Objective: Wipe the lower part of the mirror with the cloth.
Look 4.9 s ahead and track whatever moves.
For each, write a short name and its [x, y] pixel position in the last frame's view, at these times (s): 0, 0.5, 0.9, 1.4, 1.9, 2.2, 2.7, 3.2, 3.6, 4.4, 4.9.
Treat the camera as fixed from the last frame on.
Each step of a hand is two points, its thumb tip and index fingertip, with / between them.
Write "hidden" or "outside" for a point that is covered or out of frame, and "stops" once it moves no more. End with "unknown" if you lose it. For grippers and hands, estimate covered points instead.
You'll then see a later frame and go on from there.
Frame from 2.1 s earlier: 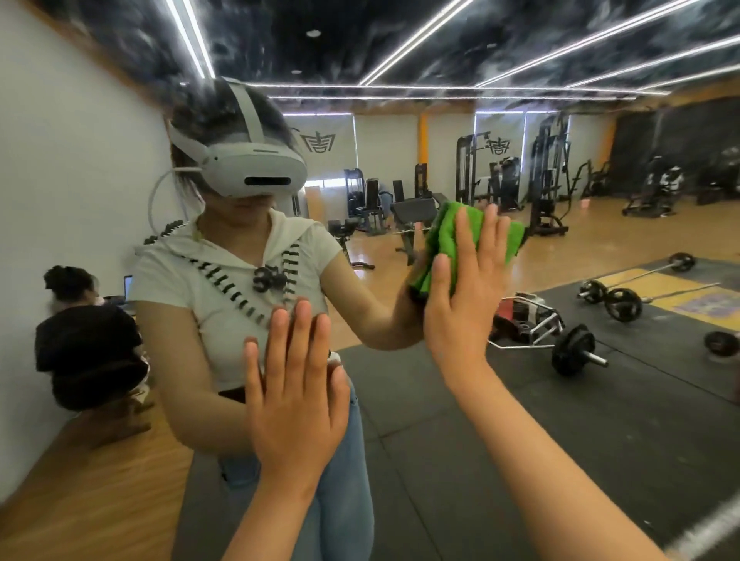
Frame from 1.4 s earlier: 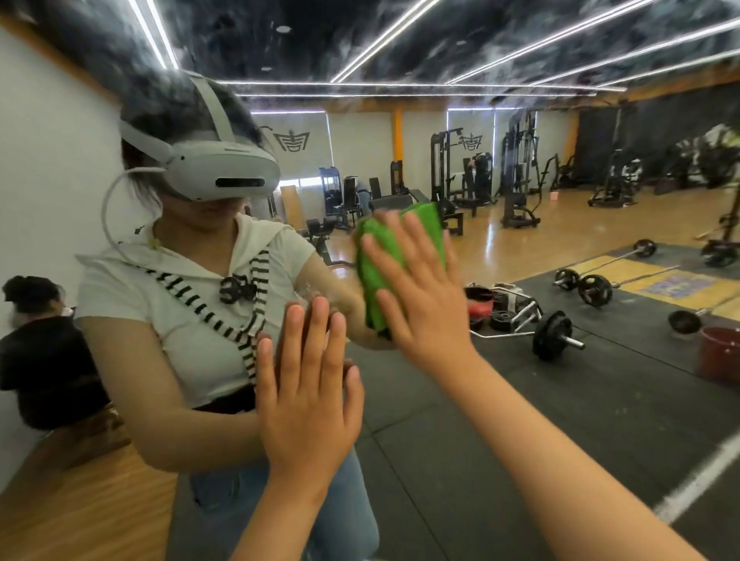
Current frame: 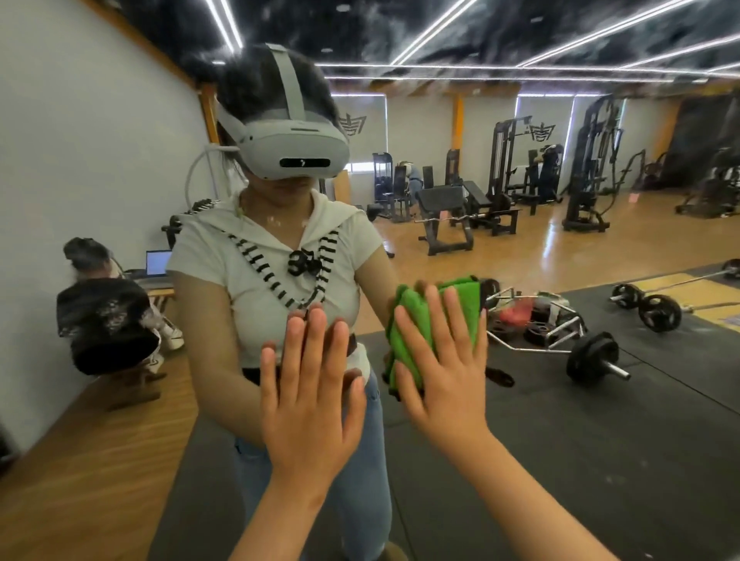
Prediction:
green cleaning cloth: [434, 327] [431, 341] [485, 320] [484, 309] [517, 294] [513, 321] [568, 305] [559, 303] [578, 316] [696, 265] [705, 270]
left hand: [350, 365]/[328, 315] [354, 367]/[336, 315] [356, 367]/[333, 314] [358, 367]/[332, 313] [354, 365]/[326, 315] [354, 362]/[326, 313] [508, 301]/[502, 242] [503, 299]/[496, 246] [505, 311]/[497, 259] [578, 310]/[576, 263] [580, 311]/[583, 265]
right hand: [399, 347]/[399, 296] [415, 375]/[391, 337] [442, 338]/[460, 285] [439, 330]/[459, 275] [470, 306]/[514, 254] [487, 347]/[483, 297] [546, 324]/[546, 279] [538, 322]/[533, 281] [540, 333]/[549, 288] [661, 283]/[671, 240] [674, 293]/[678, 251]

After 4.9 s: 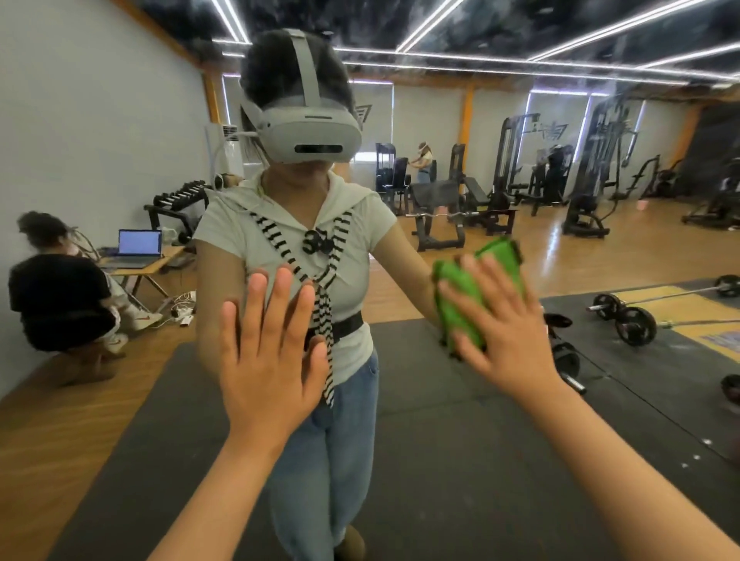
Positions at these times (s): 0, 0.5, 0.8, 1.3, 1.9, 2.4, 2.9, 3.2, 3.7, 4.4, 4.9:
green cleaning cloth: [478, 293] [506, 281] [424, 300] [552, 261] [544, 276] [536, 306] [554, 302] [622, 239] [657, 240] [684, 251] [704, 254]
left hand: [316, 331]/[296, 278] [314, 334]/[296, 280] [314, 334]/[296, 279] [456, 330]/[452, 261] [488, 287]/[479, 232] [489, 289]/[479, 234] [490, 288]/[479, 234] [490, 288]/[480, 234] [489, 287]/[475, 232] [615, 250]/[631, 198] [612, 251]/[633, 197]
right hand: [453, 317]/[444, 268] [479, 304]/[475, 255] [389, 315]/[398, 262] [525, 264]/[565, 223] [517, 305]/[513, 260] [517, 333]/[508, 295] [529, 330]/[522, 292] [577, 257]/[607, 205] [622, 254]/[653, 204] [647, 272]/[667, 226] [666, 276]/[688, 229]

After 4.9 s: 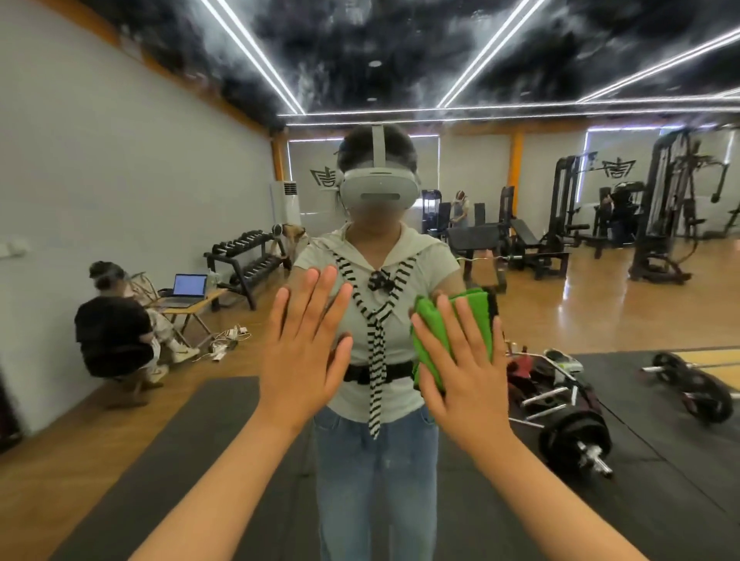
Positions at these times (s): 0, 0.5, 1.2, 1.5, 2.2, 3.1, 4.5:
green cleaning cloth: [453, 333] [448, 349] [571, 288] [529, 323] [672, 314] [678, 335] [738, 301]
left hand: [345, 326]/[340, 275] [346, 328]/[338, 278] [397, 325]/[389, 265] [475, 342]/[490, 287] [547, 331]/[552, 269] [549, 330]/[550, 271] [605, 379]/[586, 316]
right hand: [425, 354]/[421, 306] [424, 376]/[412, 330] [536, 301]/[551, 247] [498, 347]/[494, 300] [638, 332]/[643, 285] [637, 339]/[670, 298] [700, 313]/[727, 264]

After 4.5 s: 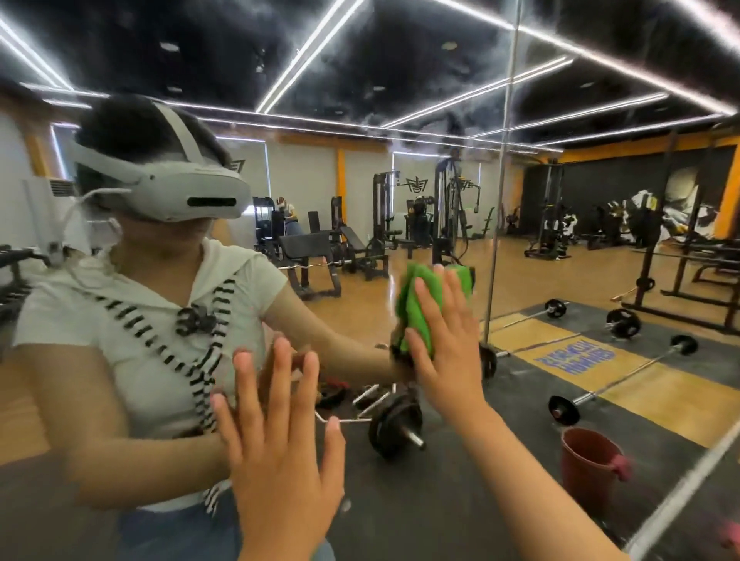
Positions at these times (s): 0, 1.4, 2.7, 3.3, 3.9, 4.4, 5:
green cleaning cloth: [435, 307] [464, 424] [384, 423] [419, 408] [424, 435] [443, 436] [350, 518]
left hand: [328, 417]/[299, 347] [295, 486]/[302, 436] [295, 492]/[300, 443] [294, 493]/[300, 447] [297, 493]/[301, 446] [297, 493]/[302, 447] [224, 526]/[232, 467]
right hand: [412, 322]/[423, 272] [448, 432]/[471, 396] [362, 445]/[377, 395] [406, 427]/[405, 381] [405, 452]/[404, 415] [426, 443]/[453, 414] [331, 527]/[367, 484]

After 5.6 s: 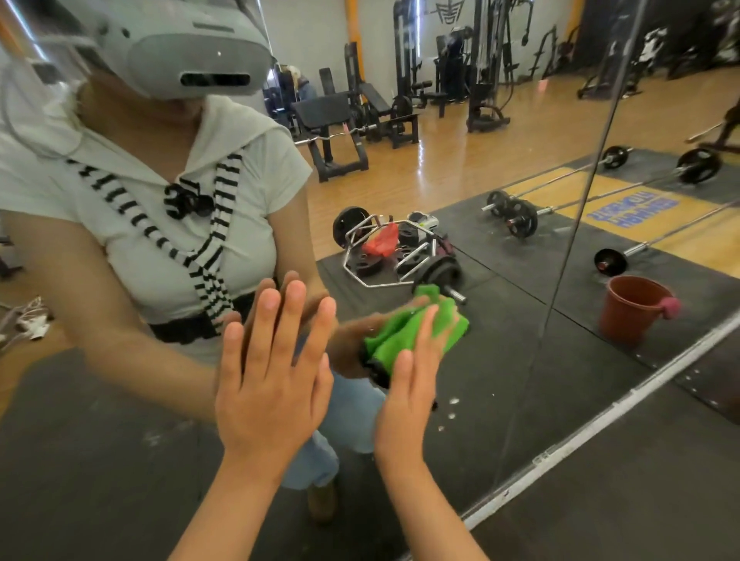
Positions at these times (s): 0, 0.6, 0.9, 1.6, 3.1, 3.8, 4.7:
green cleaning cloth: [419, 333] [406, 341] [398, 347] [436, 310] [394, 342] [461, 316] [402, 304]
left hand: [317, 347]/[322, 293] [317, 349]/[321, 298] [316, 348]/[319, 297] [316, 345]/[320, 297] [318, 350]/[322, 301] [320, 349]/[326, 296] [213, 354]/[224, 293]
right hand: [404, 344]/[432, 304] [401, 343]/[411, 299] [379, 348]/[402, 309] [426, 307]/[460, 276] [368, 344]/[412, 304] [447, 314]/[474, 283] [384, 309]/[410, 263]

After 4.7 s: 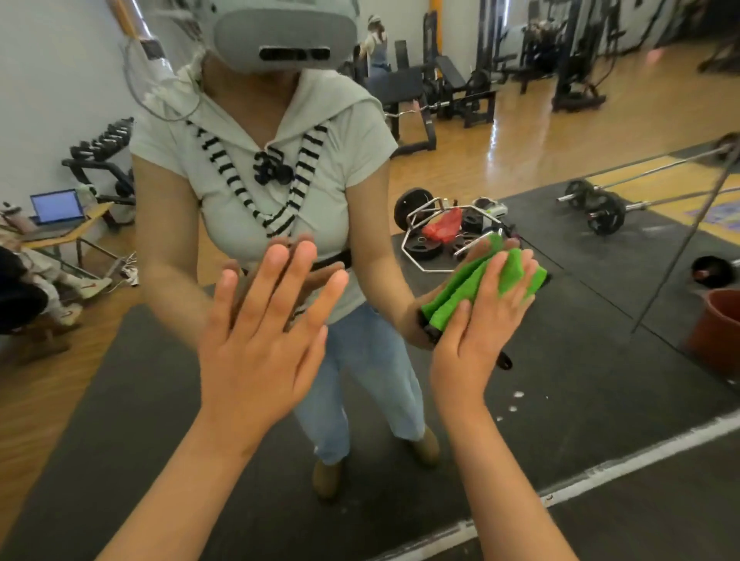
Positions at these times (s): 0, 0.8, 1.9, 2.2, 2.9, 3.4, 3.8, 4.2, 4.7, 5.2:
green cleaning cloth: [488, 289] [521, 295] [402, 318] [245, 365] [291, 360] [347, 355] [283, 365] [295, 373] [292, 350] [274, 377]
left hand: [314, 314]/[334, 261] [327, 318]/[333, 264] [123, 373]/[102, 304] [73, 386]/[69, 328] [77, 386]/[58, 335] [78, 391]/[54, 340] [80, 391]/[57, 340] stops
right hand: [468, 292]/[502, 250] [502, 298]/[550, 264] [376, 318]/[427, 282] [218, 365]/[252, 320] [275, 372]/[287, 325] [334, 367]/[359, 327] [272, 379]/[269, 334] [280, 382]/[295, 340] [276, 361]/[284, 317] [265, 395]/[261, 344]

